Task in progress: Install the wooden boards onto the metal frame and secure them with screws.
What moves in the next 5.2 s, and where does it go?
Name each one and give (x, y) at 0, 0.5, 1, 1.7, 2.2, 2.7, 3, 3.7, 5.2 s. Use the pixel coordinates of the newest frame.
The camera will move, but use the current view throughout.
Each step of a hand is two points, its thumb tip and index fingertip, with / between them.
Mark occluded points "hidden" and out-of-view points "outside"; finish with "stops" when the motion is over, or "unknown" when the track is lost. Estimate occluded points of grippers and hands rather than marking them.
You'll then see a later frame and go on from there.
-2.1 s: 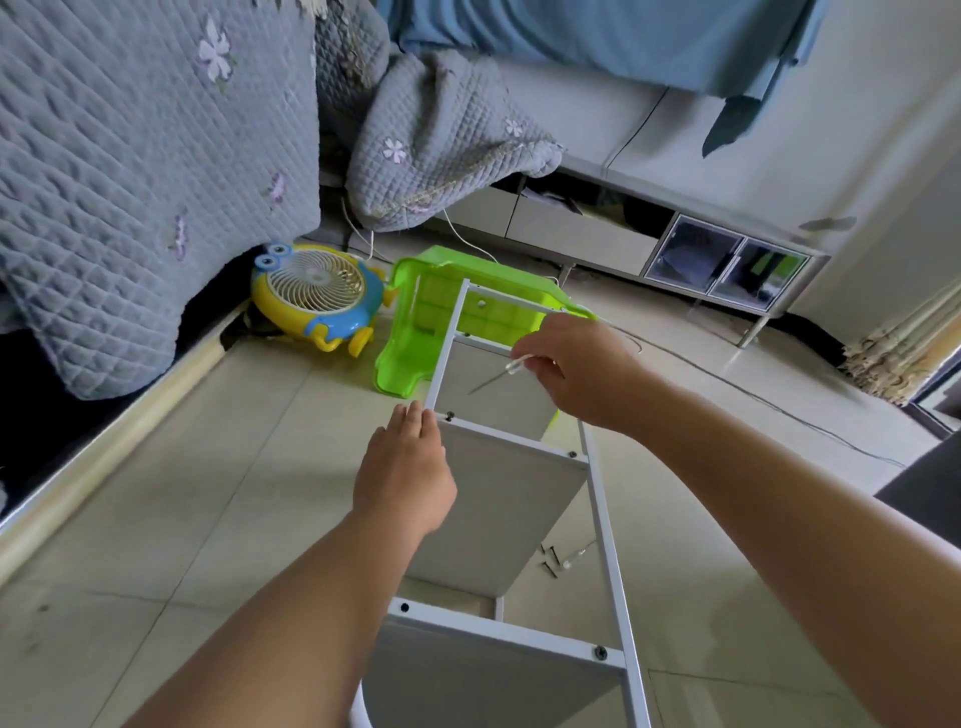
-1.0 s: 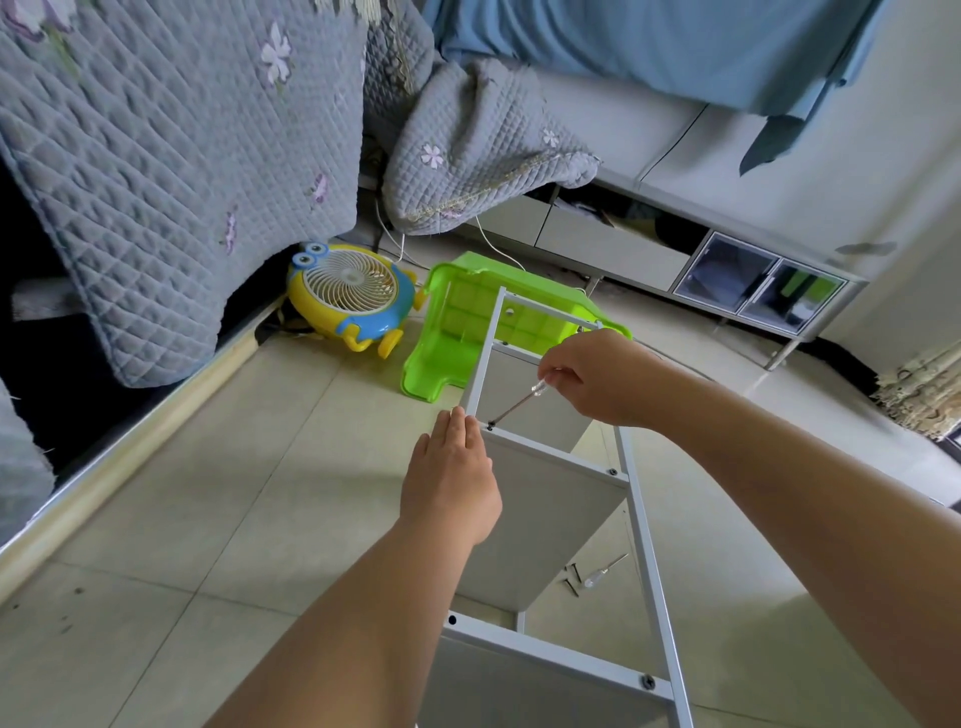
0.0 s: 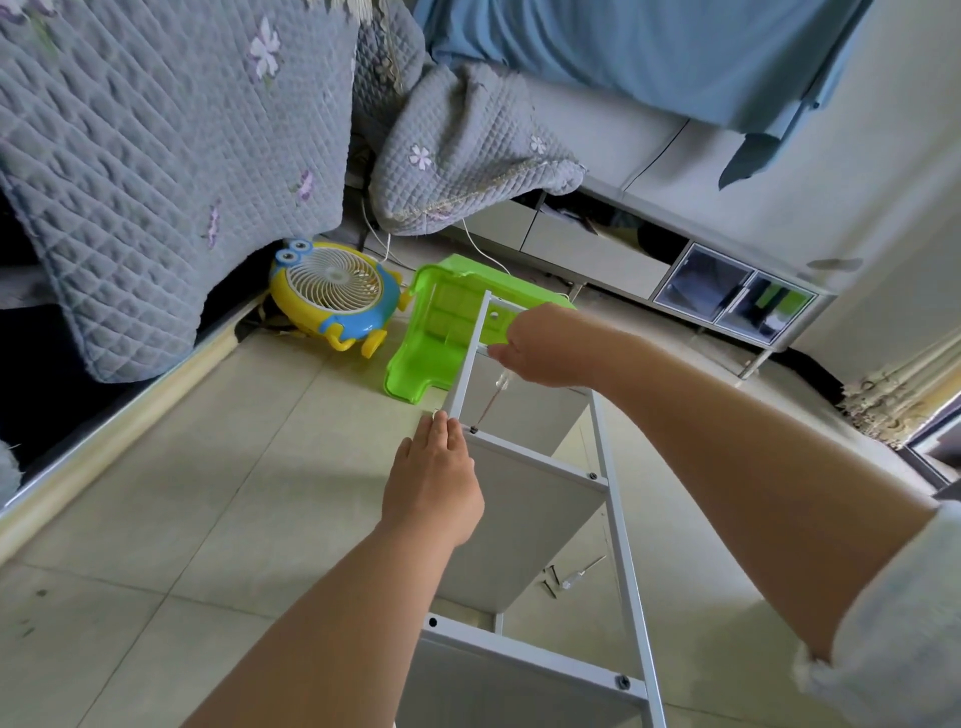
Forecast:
clear-handled screwdriver: (500, 384) (510, 389) (506, 393) (511, 400) (505, 394) (515, 389) (537, 392) (643, 386) (610, 346)
left hand: (461, 443)/(449, 398) (462, 444)/(449, 398) (461, 444)/(450, 398) (462, 444)/(449, 398) (463, 443)/(449, 399) (462, 442)/(448, 398) (469, 441)/(454, 396) (496, 429)/(473, 410) (499, 374)/(480, 342)
right hand: (490, 331)/(532, 359) (501, 349)/(520, 366) (505, 368)/(512, 359) (504, 374)/(525, 375) (505, 363)/(509, 372) (522, 385)/(536, 402) (542, 391)/(554, 407) (655, 380)/(645, 378) (619, 332)/(629, 335)

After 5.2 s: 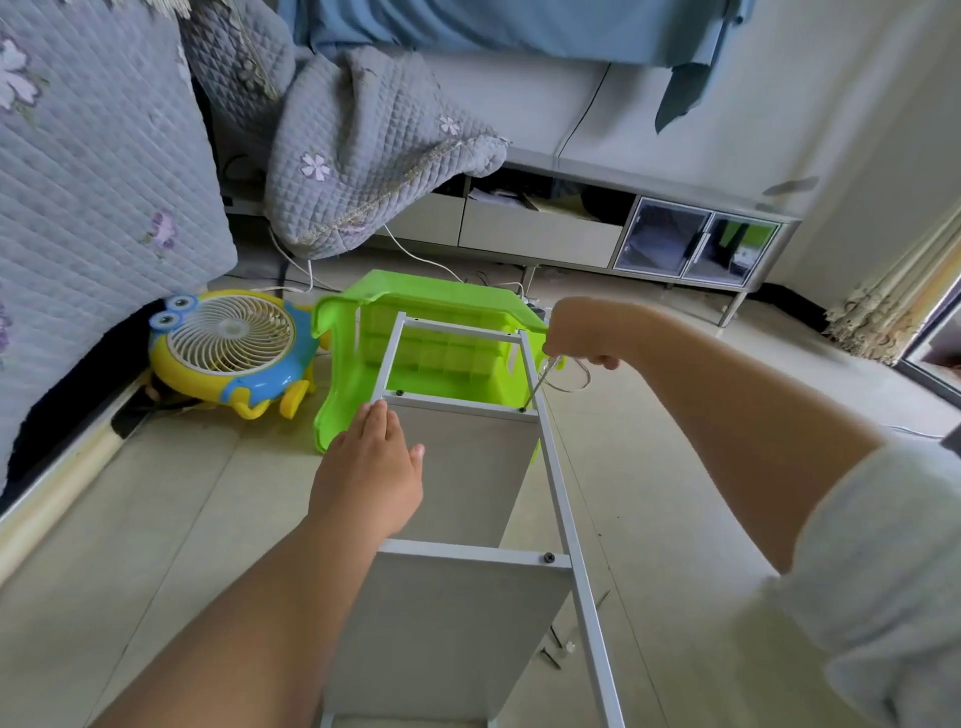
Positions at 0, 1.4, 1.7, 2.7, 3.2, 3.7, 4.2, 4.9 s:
clear-handled screwdriver: (550, 365) (529, 362) (532, 344) (406, 358) (409, 353) (403, 351) (418, 354) (417, 354)
right hand: (558, 342)/(569, 348) (536, 326)/(546, 338) (527, 317)/(542, 341) (414, 326)/(412, 343) (412, 315)/(445, 337) (391, 315)/(416, 327) (442, 324)/(451, 337) (424, 307)/(450, 336)

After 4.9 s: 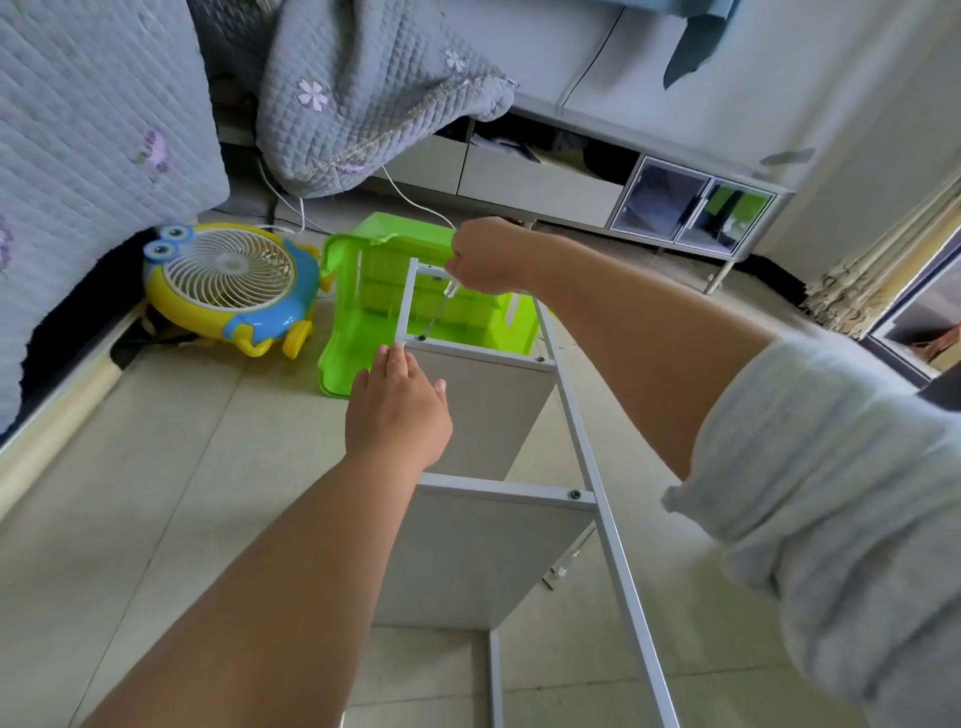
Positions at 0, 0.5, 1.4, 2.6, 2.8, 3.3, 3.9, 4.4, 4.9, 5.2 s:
clear-handled screwdriver: (451, 291) (607, 351) (604, 650) (607, 661) (607, 661) (607, 661) hidden hidden hidden hidden
black screw: (547, 582) (547, 582) (547, 582) (620, 514) (651, 455) (555, 488) (559, 653) outside outside outside
left hand: (432, 373)/(399, 340) (425, 355)/(403, 378) (609, 455)/(591, 403) (590, 456)/(578, 411) (554, 535)/(529, 489) outside outside outside/(383, 635) outside/(374, 612) outside/(372, 607)
right hand: (458, 245)/(481, 276) (625, 350)/(608, 358) (616, 662)/(615, 646) (624, 510)/(606, 492) (659, 454)/(640, 436) (572, 472)/(553, 465) (586, 638)/(564, 654) outside outside outside

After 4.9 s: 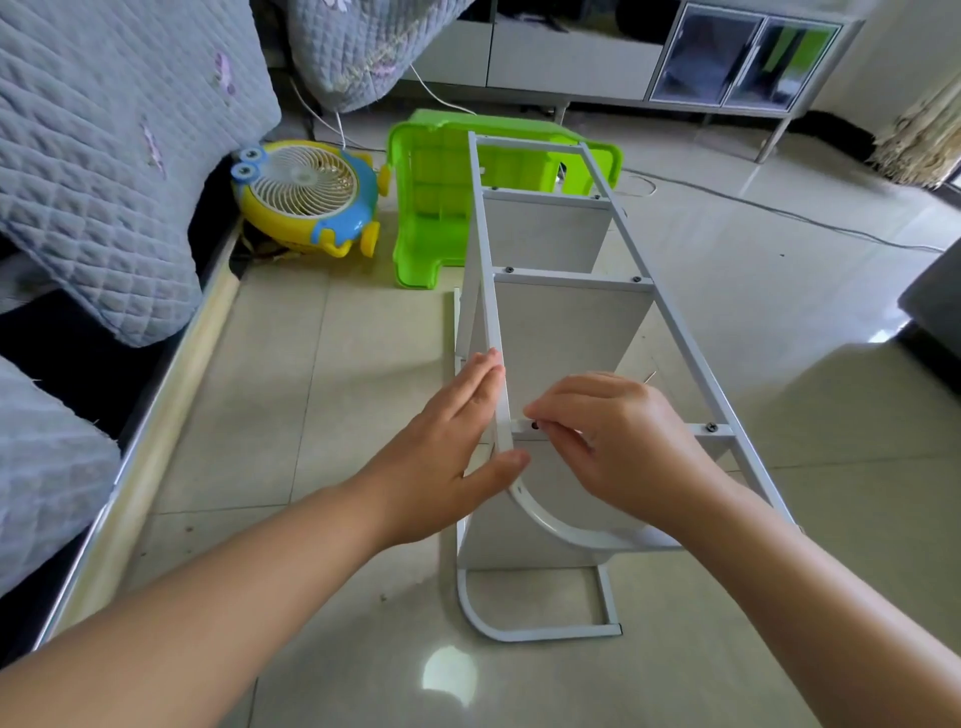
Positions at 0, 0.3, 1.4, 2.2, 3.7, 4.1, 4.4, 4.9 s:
clear-handled screwdriver: hidden hidden (673, 462) (821, 357) (604, 351) (614, 353) stops
left hand: (535, 444)/(513, 343) (539, 460)/(511, 338) (742, 386)/(718, 339) (712, 370)/(696, 315) (498, 378)/(489, 321) stops
right hand: (548, 420)/(526, 418) (547, 429)/(517, 405) (677, 493)/(671, 484) (836, 345)/(829, 349) (636, 274)/(616, 311) (649, 281)/(626, 311) (642, 284)/(606, 314) (640, 283)/(604, 313)

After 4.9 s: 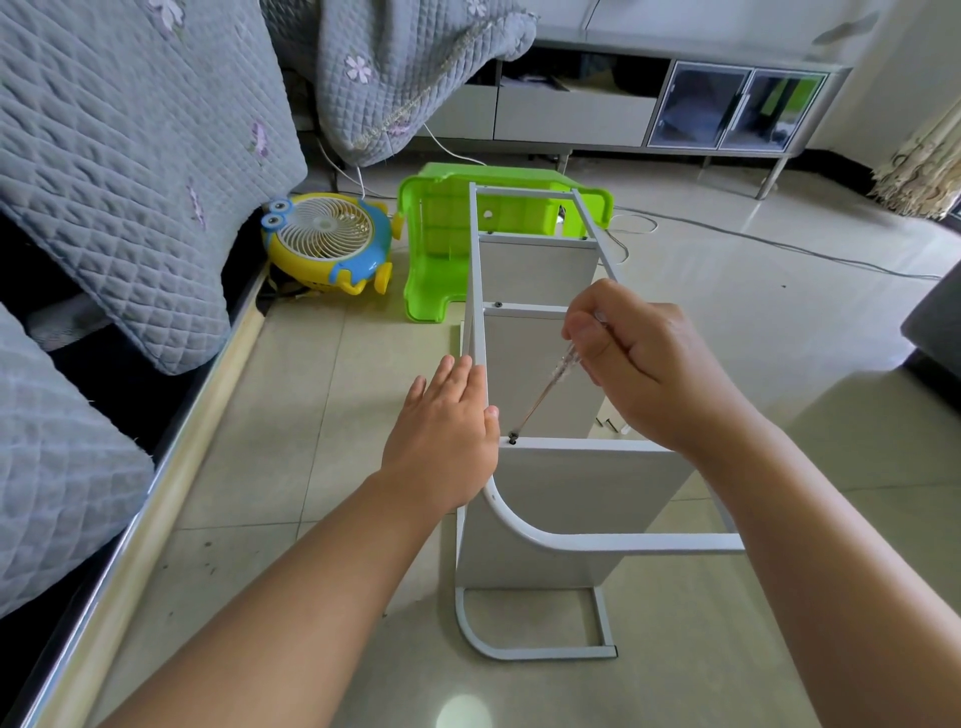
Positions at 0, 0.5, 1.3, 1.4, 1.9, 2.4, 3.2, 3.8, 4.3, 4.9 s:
clear-handled screwdriver: (566, 363) (546, 381) (539, 376) (557, 383) (559, 372) (539, 375) (549, 368) (552, 364) (560, 378) (772, 391)
left hand: (485, 394)/(479, 345) (486, 393)/(480, 344) (486, 394)/(478, 346) (487, 394)/(479, 346) (486, 392)/(478, 343) (486, 396)/(477, 345) (486, 392)/(476, 344) (487, 393)/(478, 351) (485, 407)/(477, 354) (553, 395)/(539, 346)
right hand: (576, 308)/(560, 335) (529, 326)/(555, 352) (514, 329)/(571, 351) (504, 326)/(566, 351) (563, 332)/(554, 355) (530, 324)/(541, 331) (540, 328)/(583, 344) (536, 315)/(579, 355) (545, 330)/(576, 372) (826, 388)/(818, 420)

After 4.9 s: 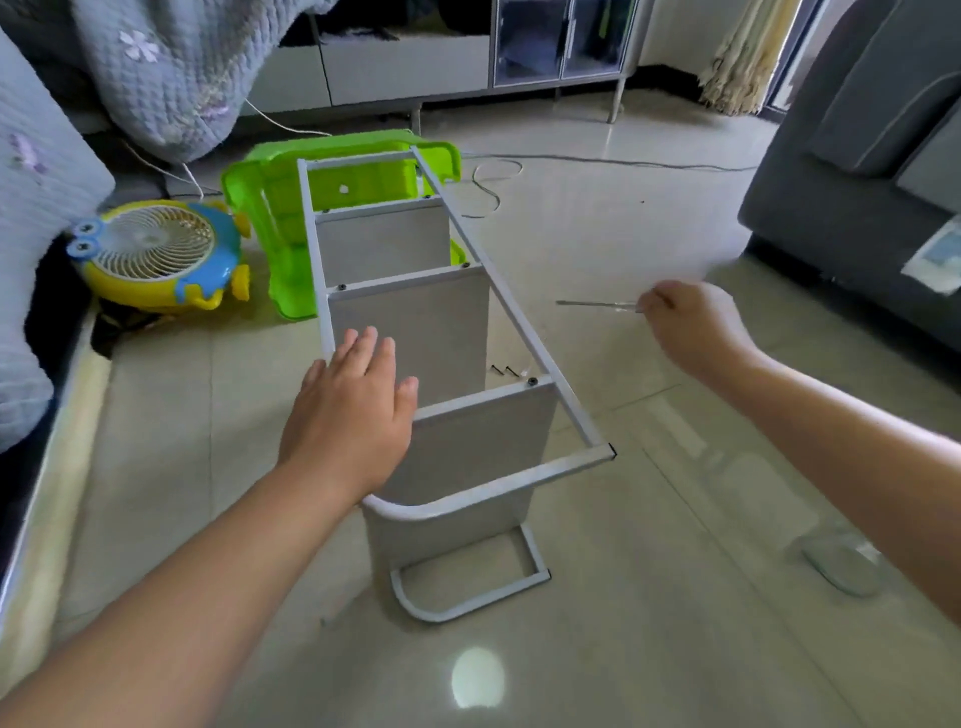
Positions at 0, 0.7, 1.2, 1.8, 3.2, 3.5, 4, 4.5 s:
white metal shelf rack with boards: (420, 353) (409, 348) (382, 339) (381, 348) (303, 478) (303, 479) (307, 481) (385, 404)
clear-handled screwdriver: (616, 306) (664, 520) (655, 514) stops
left hand: (404, 366)/(384, 320) (570, 355)/(521, 307) (548, 371)/(511, 299) (521, 358)/(487, 290) (172, 691)/(128, 585) (122, 609)/(125, 589) (125, 571)/(109, 590) (245, 522)/(237, 544)
right hand: (650, 293)/(652, 323) (671, 550)/(685, 565) (509, 538)/(537, 528) (535, 538)/(531, 535) (491, 495)/(491, 529) (448, 471)/(467, 478) (443, 437)/(443, 461) (486, 326)/(492, 355)

